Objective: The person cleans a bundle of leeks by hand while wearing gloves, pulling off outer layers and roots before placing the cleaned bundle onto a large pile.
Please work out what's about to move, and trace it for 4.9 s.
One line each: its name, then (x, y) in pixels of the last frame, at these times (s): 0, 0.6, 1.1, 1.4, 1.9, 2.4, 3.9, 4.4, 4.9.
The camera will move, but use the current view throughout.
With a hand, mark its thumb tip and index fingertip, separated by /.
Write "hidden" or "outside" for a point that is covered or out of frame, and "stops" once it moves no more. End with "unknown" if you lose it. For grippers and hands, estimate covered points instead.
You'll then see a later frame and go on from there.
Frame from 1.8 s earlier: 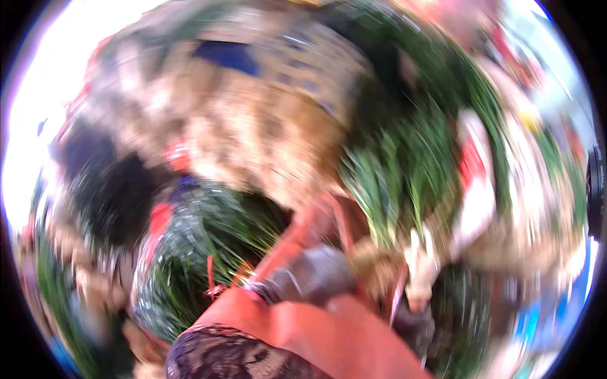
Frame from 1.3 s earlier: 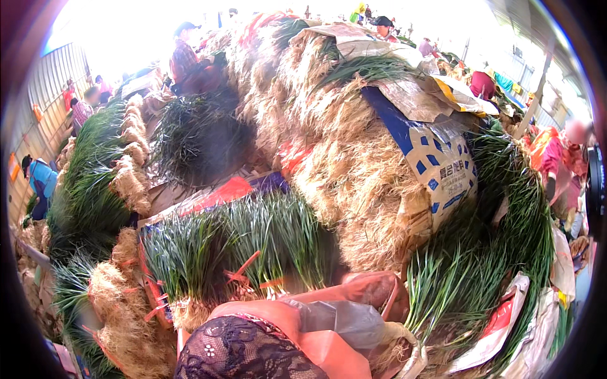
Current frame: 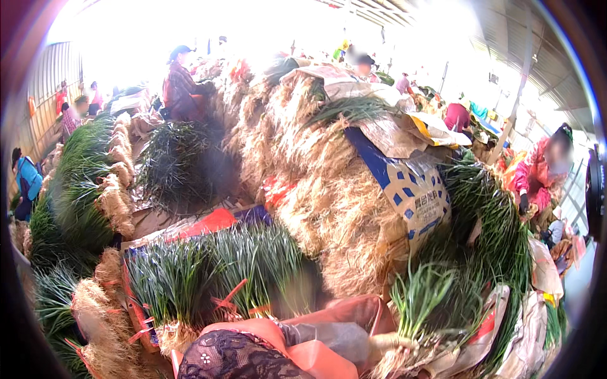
bundle of green leeks: (410, 324) (412, 332) (422, 305) (402, 320) (392, 318) (399, 326) (397, 324) (397, 321) (390, 321)
left hand: (368, 313)/(374, 306) (371, 317)/(376, 314) (376, 327)/(381, 327) (377, 335)/(381, 336) (396, 333)/(397, 337) (401, 340)/(402, 349) (399, 334)/(411, 333) (396, 329)/(404, 335) (390, 340)/(394, 342)
right hand: (446, 345)/(449, 347) outside (416, 343)/(420, 340) (417, 342)/(418, 340) (435, 351)/(431, 349) (439, 350)/(437, 345) (428, 362)/(435, 368) (432, 360)/(431, 364) outside

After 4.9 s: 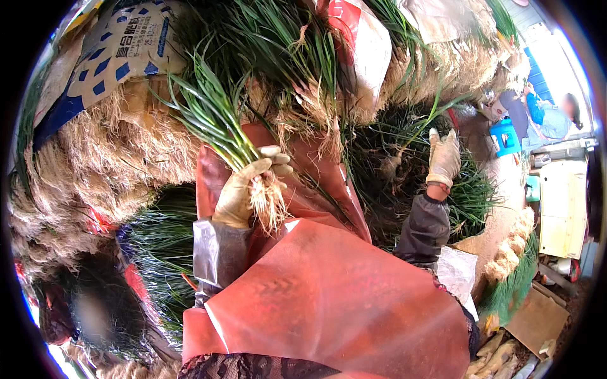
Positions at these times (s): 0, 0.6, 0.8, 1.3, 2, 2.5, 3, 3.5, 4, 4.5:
bundle of green leeks: (239, 152) (287, 126) (283, 123) (237, 134) (273, 137) (268, 137) (254, 131) (263, 138) stops
left hand: (268, 162)/(277, 151) (319, 137)/(323, 137) (309, 133)/(316, 130) (249, 148)/(265, 120) (304, 147)/(317, 143) (300, 152)/(306, 145) (277, 141)/(289, 134) (276, 149)/(287, 143) (285, 151)/(302, 149) (282, 153)/(297, 153)
right hand: (432, 126)/(445, 126) (309, 111)/(311, 109) (320, 97)/(322, 101) (365, 109)/(369, 106) (359, 106)/(348, 104) (358, 120)/(353, 114) (317, 74)/(331, 72) (297, 107)/(284, 112) (306, 129)/(295, 90) (368, 107)/(372, 113)

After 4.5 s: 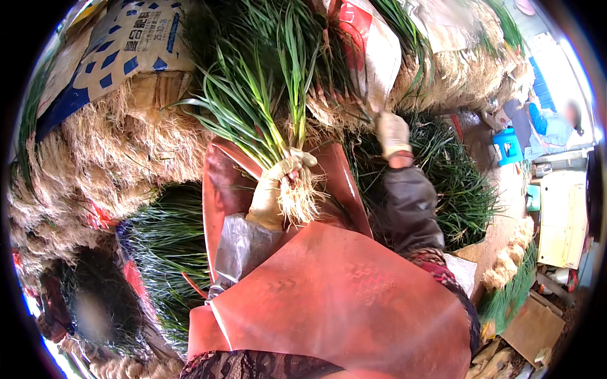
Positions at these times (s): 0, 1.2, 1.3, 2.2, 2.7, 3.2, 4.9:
bundle of green leeks: (275, 144) (274, 143) (274, 141) (214, 107) (258, 124) (210, 116) (271, 130)
left hand: (294, 156)/(308, 157) (287, 158)/(297, 150) (286, 157)/(296, 150) (241, 133)/(256, 118) (277, 143)/(284, 136) (240, 138)/(245, 120) (292, 138)/(304, 131)
right hand: (376, 115)/(379, 121) (359, 89)/(350, 89) (349, 99)/(340, 97) (356, 135)/(370, 133) (355, 79)/(357, 76) (313, 117)/(337, 92) (326, 87)/(323, 88)

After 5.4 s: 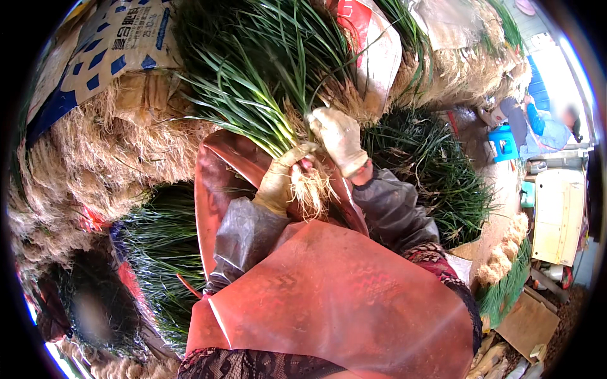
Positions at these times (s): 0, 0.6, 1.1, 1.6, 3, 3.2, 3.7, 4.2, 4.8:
bundle of green leeks: (280, 135) (269, 134) (277, 138) (266, 143) (272, 143) (266, 146) (255, 152) (246, 166) (227, 156)
left hand: (302, 149)/(316, 148) (291, 147)/(304, 139) (297, 149)/(309, 147) (280, 156)/(292, 141) (288, 156)/(301, 154) (285, 161)/(298, 158) (262, 170)/(272, 168) (243, 172)/(255, 168) (216, 163)/(232, 151)
right hand: (314, 114)/(319, 115) (337, 74)/(345, 71) (308, 128)/(303, 132) (330, 96)/(338, 99) (361, 177)/(368, 165) (339, 122)/(349, 95) (349, 89)/(342, 83) (340, 121)/(343, 119) (252, 143)/(247, 108)

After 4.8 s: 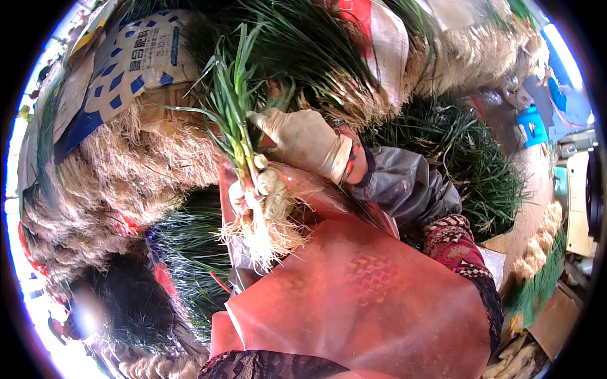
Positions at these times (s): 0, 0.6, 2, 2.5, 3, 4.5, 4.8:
bundle of green leeks: (245, 156) (233, 186) (232, 352) stops
red plastic tie strip: hidden hidden hidden hidden hidden (184, 225) (203, 289)
left hand: (233, 163)/(248, 152) (200, 294)/(201, 278) (250, 334)/(243, 355) (184, 232)/(183, 232) (139, 221)/(139, 219) (203, 261)/(205, 259) (242, 339)/(245, 341)
right hand: (268, 143)/(259, 112) (348, 120)/(342, 105) (333, 113)/(331, 93) (290, 133)/(292, 122) (300, 115)/(295, 118) (283, 109)/(281, 122) (281, 110)/(280, 115)

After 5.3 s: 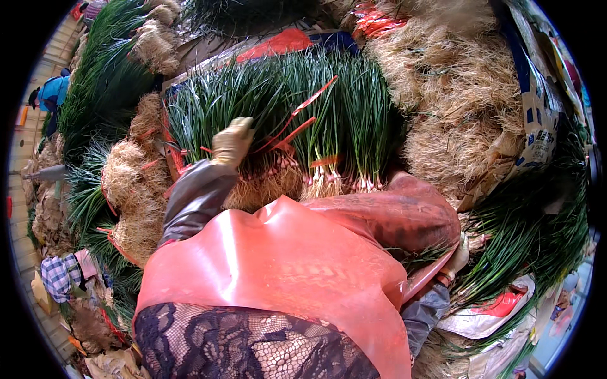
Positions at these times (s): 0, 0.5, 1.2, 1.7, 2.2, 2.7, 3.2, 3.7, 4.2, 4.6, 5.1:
red plastic tie strip: (296, 112) (306, 101) (299, 161) (267, 155) (273, 158) (273, 158) hidden hidden hidden hidden hidden
single leek with roots: hidden hidden hidden hidden hidden (457, 291) (444, 281) (447, 284) (458, 269) (469, 244) (446, 247)
small handful of leeks: hidden hidden hidden hidden hidden hidden hidden hidden hidden (485, 275) (457, 270)
left hand: (247, 131)/(248, 118) (283, 120)/(281, 117) (275, 162)/(275, 160) (218, 151)/(214, 153) (233, 102)/(236, 97) (448, 290)/(442, 291) (428, 288)/(418, 294) (433, 288)/(420, 299) (434, 294)/(424, 299) (459, 283)/(448, 285) (436, 280)/(434, 281)
right hand: (464, 234)/(459, 230) (465, 234)/(459, 231) (345, 176)/(339, 154) (323, 158)/(324, 134) (454, 257)/(463, 253) (471, 290)/(465, 280) (453, 280)/(450, 278) (454, 285)/(456, 271) (400, 307)/(400, 312) (475, 289)/(471, 284) (448, 271)/(444, 265)

